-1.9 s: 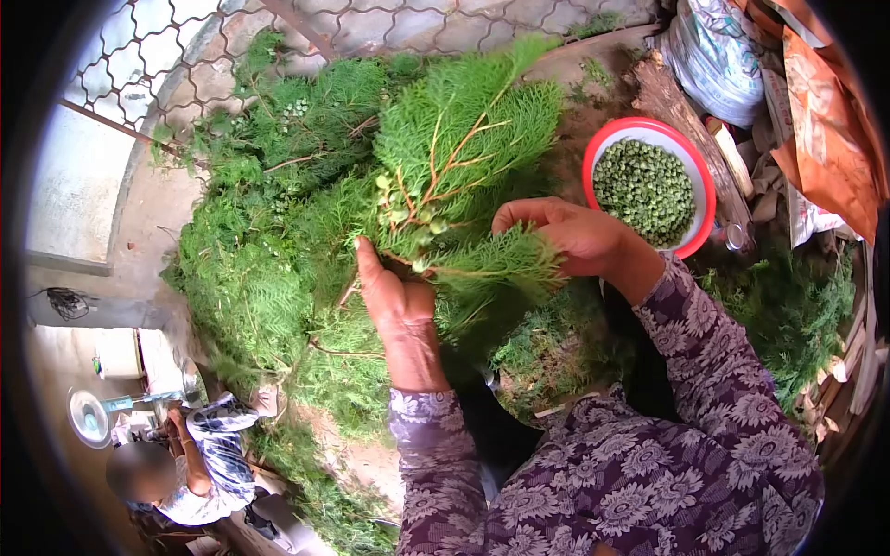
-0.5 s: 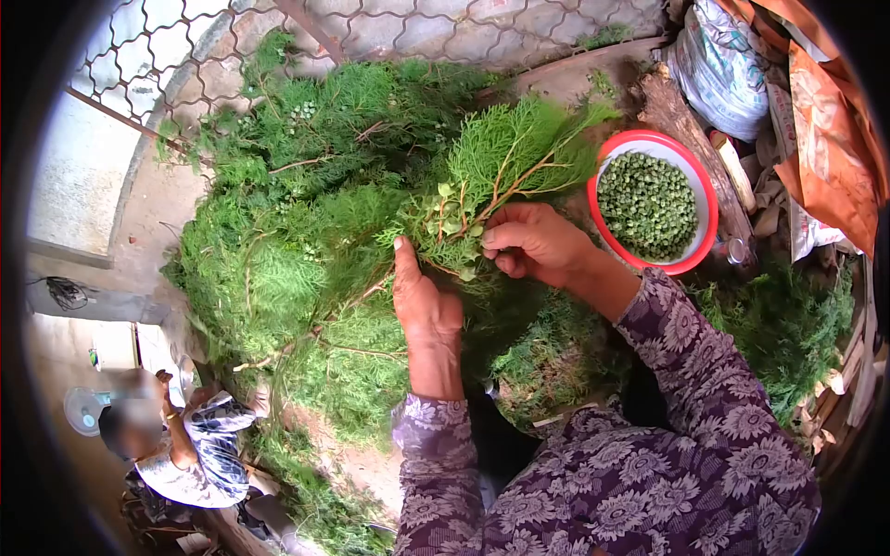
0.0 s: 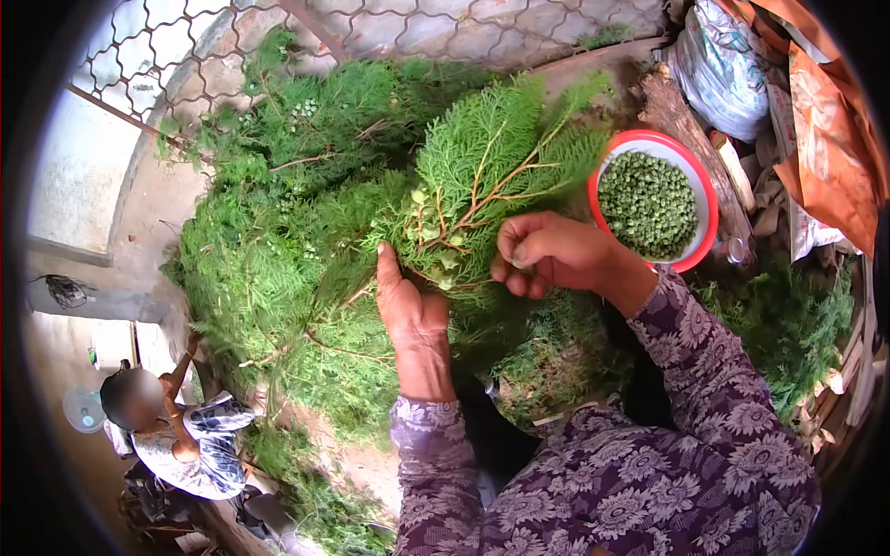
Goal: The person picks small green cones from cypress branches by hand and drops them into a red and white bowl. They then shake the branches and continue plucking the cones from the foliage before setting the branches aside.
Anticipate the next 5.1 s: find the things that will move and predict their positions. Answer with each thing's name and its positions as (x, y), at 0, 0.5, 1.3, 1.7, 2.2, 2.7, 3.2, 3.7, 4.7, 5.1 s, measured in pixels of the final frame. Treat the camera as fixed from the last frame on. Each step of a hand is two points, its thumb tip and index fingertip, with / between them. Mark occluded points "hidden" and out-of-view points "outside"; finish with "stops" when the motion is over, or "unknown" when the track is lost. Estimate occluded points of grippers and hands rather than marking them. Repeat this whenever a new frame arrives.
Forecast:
leafy cypress branch with cones: (414, 247) (431, 239) (449, 240) (435, 244) (445, 235) (427, 237) (435, 239) (404, 240) (406, 233) (416, 225)
left hand: (381, 246)/(401, 226) (398, 237)/(422, 223) (419, 239)/(443, 222) (403, 240)/(427, 223) (425, 234)/(450, 226) (402, 238)/(426, 228) (418, 234)/(440, 222) (409, 246)/(419, 239) (491, 277)/(479, 251) (489, 254)/(464, 235)
right hand: (516, 260)/(511, 266) (499, 236)/(494, 232) (502, 251)/(505, 259) (499, 250)/(498, 250) (493, 241)/(496, 246) (486, 271)/(487, 260) (490, 268)/(491, 266) (650, 123)/(647, 113) (540, 225)/(528, 182) (538, 264)/(524, 246)

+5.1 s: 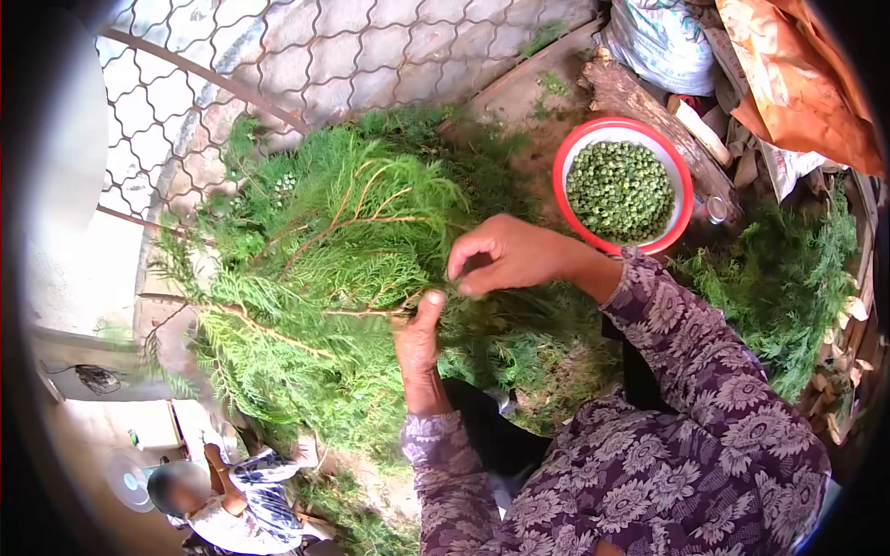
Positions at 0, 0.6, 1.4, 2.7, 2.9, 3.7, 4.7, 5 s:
leafy cypress branch with cones: (375, 278) (369, 257) (368, 269) (363, 277) (365, 278) (371, 271) (365, 274) (370, 264)
left hand: (438, 289)/(421, 277) (407, 277)/(395, 269) (365, 301)/(376, 286) (357, 296)/(372, 285) (358, 296)/(374, 285) (393, 290)/(402, 281) (374, 293)/(391, 287) (403, 285)/(401, 277)
right hand: (470, 291)/(459, 278) (476, 262)/(455, 249) (461, 213)/(454, 201) (478, 207)/(473, 207) (464, 245)/(458, 241) (483, 293)/(487, 291) (461, 291)/(459, 293) (483, 275)/(483, 267)

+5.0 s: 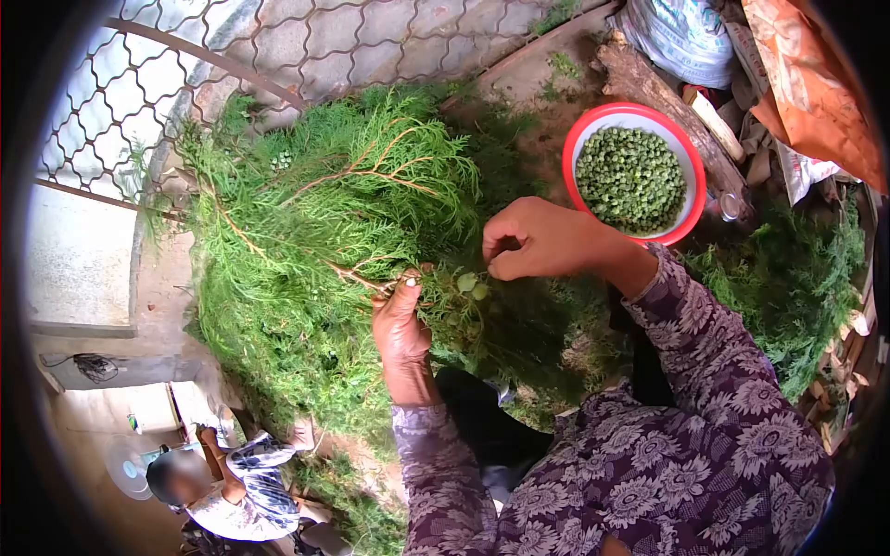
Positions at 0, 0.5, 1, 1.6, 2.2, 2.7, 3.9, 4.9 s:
leafy cypress branch with cones: (375, 253) (355, 269) (359, 255) (363, 260) (369, 262) (360, 264) (369, 259) (372, 261)
left hand: (412, 277)/(409, 268) (370, 278)/(366, 278) (397, 268)/(391, 264) (401, 270)/(393, 263) (407, 268)/(406, 268) (388, 271)/(385, 267) (399, 269)/(401, 264) (413, 276)/(405, 281)
right hand: (502, 269)/(501, 260) (599, 150)/(598, 133) (489, 272)/(471, 241) (472, 272)/(456, 244) (479, 293)/(481, 286) (475, 235)/(467, 242) (477, 281)/(455, 259) (489, 303)/(501, 306)

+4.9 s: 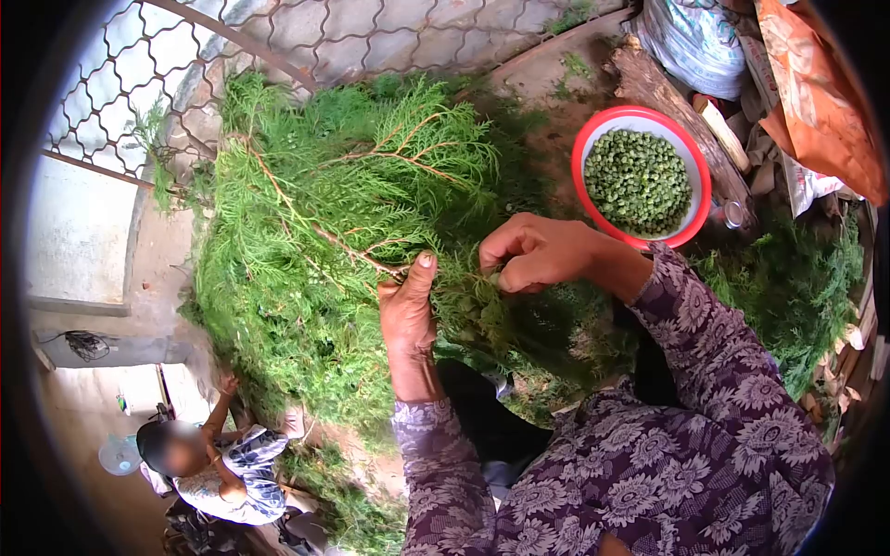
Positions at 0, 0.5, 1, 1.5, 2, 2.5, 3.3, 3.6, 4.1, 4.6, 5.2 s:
leafy cypress branch with cones: (387, 239) (368, 256) (365, 247) (365, 242) (375, 241) (379, 237) (360, 244) (379, 237) (395, 230) (392, 244) (386, 238)
left hand: (428, 256)/(418, 262) (355, 264)/(362, 263) (361, 257)/(362, 257) (380, 249)/(391, 248) (391, 251)/(399, 253) (392, 250)/(402, 250) (398, 252)/(402, 251) (417, 247)/(422, 245) (422, 248)/(430, 245) (371, 266)/(383, 254) (402, 247)/(416, 246)
right hand: (507, 285)/(517, 290) (563, 147)/(551, 143) (559, 168)/(545, 158) (486, 247)/(484, 237) (494, 272)/(502, 247) (503, 274)/(507, 262) (484, 250)/(494, 259) (487, 244)/(506, 252) (498, 231)/(513, 243) (548, 227)/(531, 229) (510, 276)/(497, 254)

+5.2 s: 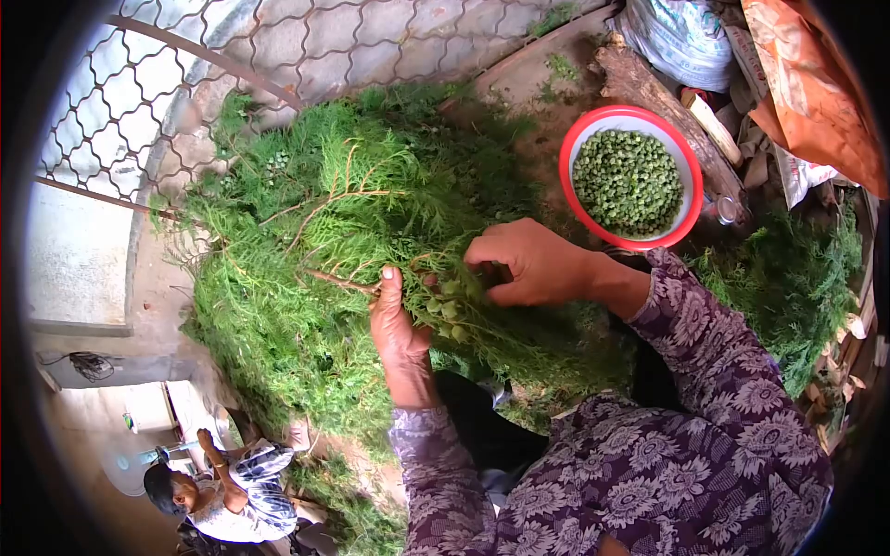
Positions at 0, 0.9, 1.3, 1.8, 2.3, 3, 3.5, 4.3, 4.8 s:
leafy cypress branch with cones: (373, 257) (362, 262) (364, 268) (362, 274) (348, 284) (382, 271) (389, 273) (377, 270) (380, 272)
left hand: (388, 266)/(403, 263) (394, 270)/(412, 286) (396, 273)/(412, 274) (394, 277)/(411, 281) (370, 290)/(384, 290) (404, 285)/(411, 292) (377, 275)/(389, 278) (403, 260)/(420, 282) (409, 259)/(429, 269)
right hand: (494, 290)/(481, 269) (495, 296)/(498, 282) (495, 292)/(494, 289) (498, 286)/(497, 289) (484, 274)/(481, 279) (493, 306)/(485, 290) (619, 138)/(613, 123) (502, 283)/(490, 271) (496, 313)/(477, 298)

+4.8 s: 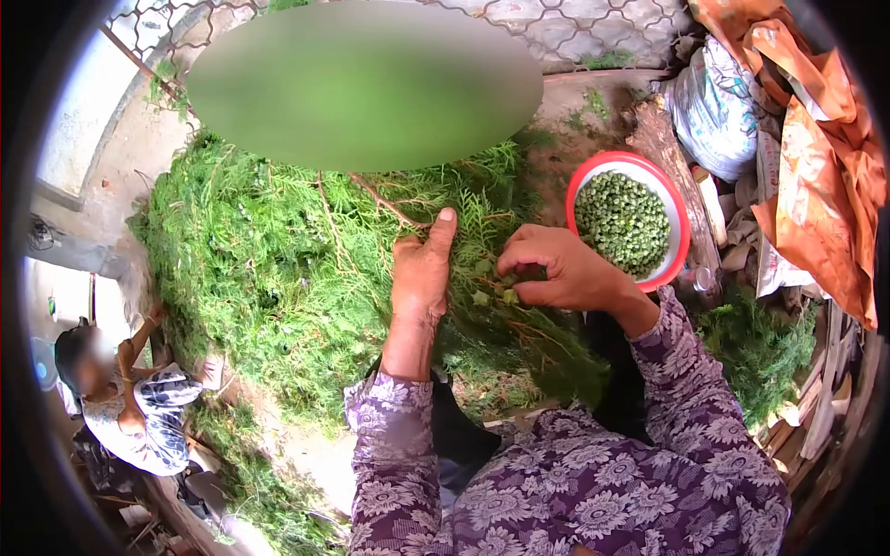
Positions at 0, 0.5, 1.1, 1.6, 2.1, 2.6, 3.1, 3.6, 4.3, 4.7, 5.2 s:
leafy cypress branch with cones: (403, 211) (373, 199) (401, 201) (405, 201) (411, 199) (400, 202) (405, 202) (366, 206) (375, 203) (400, 206) (370, 207)
left hand: (444, 208)/(455, 227) (404, 208)/(387, 233) (445, 220)/(444, 219) (448, 226)/(435, 229) (456, 227)/(429, 232) (433, 224)/(418, 233) (448, 226)/(432, 229) (386, 213)/(373, 229) (425, 219)/(438, 234) (451, 221)/(461, 243) (408, 214)/(415, 257)
right hand: (520, 293)/(504, 272) (534, 316)/(522, 309) (526, 270)/(508, 258) (516, 286)/(512, 274) (518, 289)/(513, 277) (543, 276)/(527, 265) (527, 303)/(501, 281) (575, 234)/(570, 228) (509, 277)/(498, 266) (500, 292)/(485, 283) (564, 240)/(550, 225)

